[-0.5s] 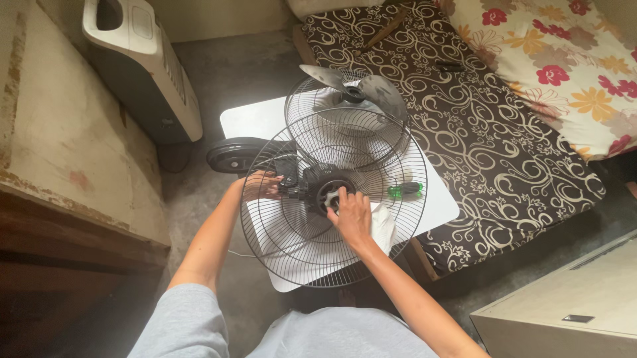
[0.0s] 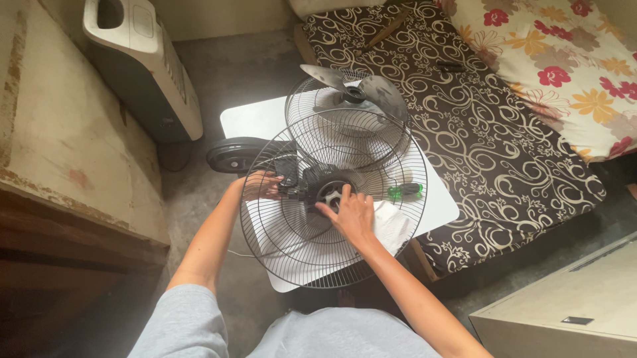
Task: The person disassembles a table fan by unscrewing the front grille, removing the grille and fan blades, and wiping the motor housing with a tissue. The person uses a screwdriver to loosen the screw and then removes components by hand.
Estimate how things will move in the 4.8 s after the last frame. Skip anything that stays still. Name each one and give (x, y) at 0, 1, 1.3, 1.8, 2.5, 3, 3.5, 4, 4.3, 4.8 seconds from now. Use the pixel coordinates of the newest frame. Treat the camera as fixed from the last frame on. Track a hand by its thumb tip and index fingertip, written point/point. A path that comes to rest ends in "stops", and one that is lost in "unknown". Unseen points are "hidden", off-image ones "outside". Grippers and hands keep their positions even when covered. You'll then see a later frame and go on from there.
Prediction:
black wire rear fan grille: (333, 197) (332, 197) (332, 197) (333, 198) (333, 198) (335, 199) (334, 199) (334, 199) (334, 198) (336, 215)
white plastic lock nut: (333, 201) (333, 201) (334, 201) (333, 201) (333, 202) (334, 203) (334, 203) (335, 204) (334, 204) (339, 220)
white tissue: (390, 225) (385, 234) (392, 217) (386, 224) (385, 223) (388, 220) (387, 229) (375, 245) (388, 230) (399, 226)
left hand: (287, 173)/(288, 168) (294, 175)/(289, 176) (290, 172)/(290, 178) (292, 176)/(288, 173) (291, 176)/(281, 171) (290, 175)/(281, 171) (289, 177)/(280, 172) (290, 177)/(279, 173) (289, 176)/(279, 172) (286, 180)/(295, 185)
right hand: (320, 207)/(349, 191) (325, 206)/(344, 196) (341, 207)/(331, 195) (326, 210)/(343, 193) (323, 207)/(342, 192) (323, 221)/(342, 191) (333, 214)/(333, 198) (324, 208)/(347, 198) (335, 215)/(337, 198) (348, 229)/(343, 209)

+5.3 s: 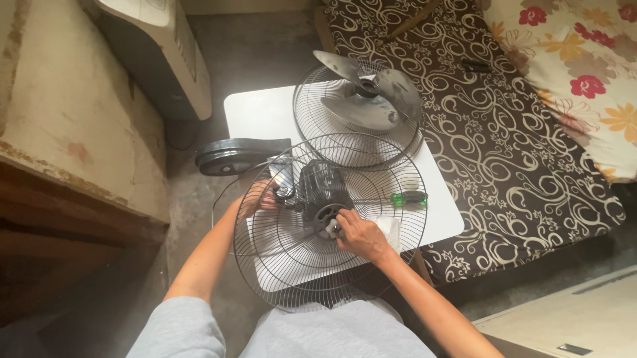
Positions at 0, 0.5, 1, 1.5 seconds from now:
black wire rear fan grille: (330, 219) (331, 220) (331, 219) (341, 232)
white plastic lock nut: (334, 229) (397, 192) (416, 154) (440, 174)
white tissue: (389, 231) (388, 236) (427, 206) (446, 229)
left hand: (283, 177)/(286, 185) (290, 181)/(290, 191) (292, 181)/(293, 190) (303, 188)/(302, 199)
right hand: (341, 238)/(340, 216) (386, 197)/(402, 184) (398, 167)/(415, 158) (419, 184)/(435, 178)

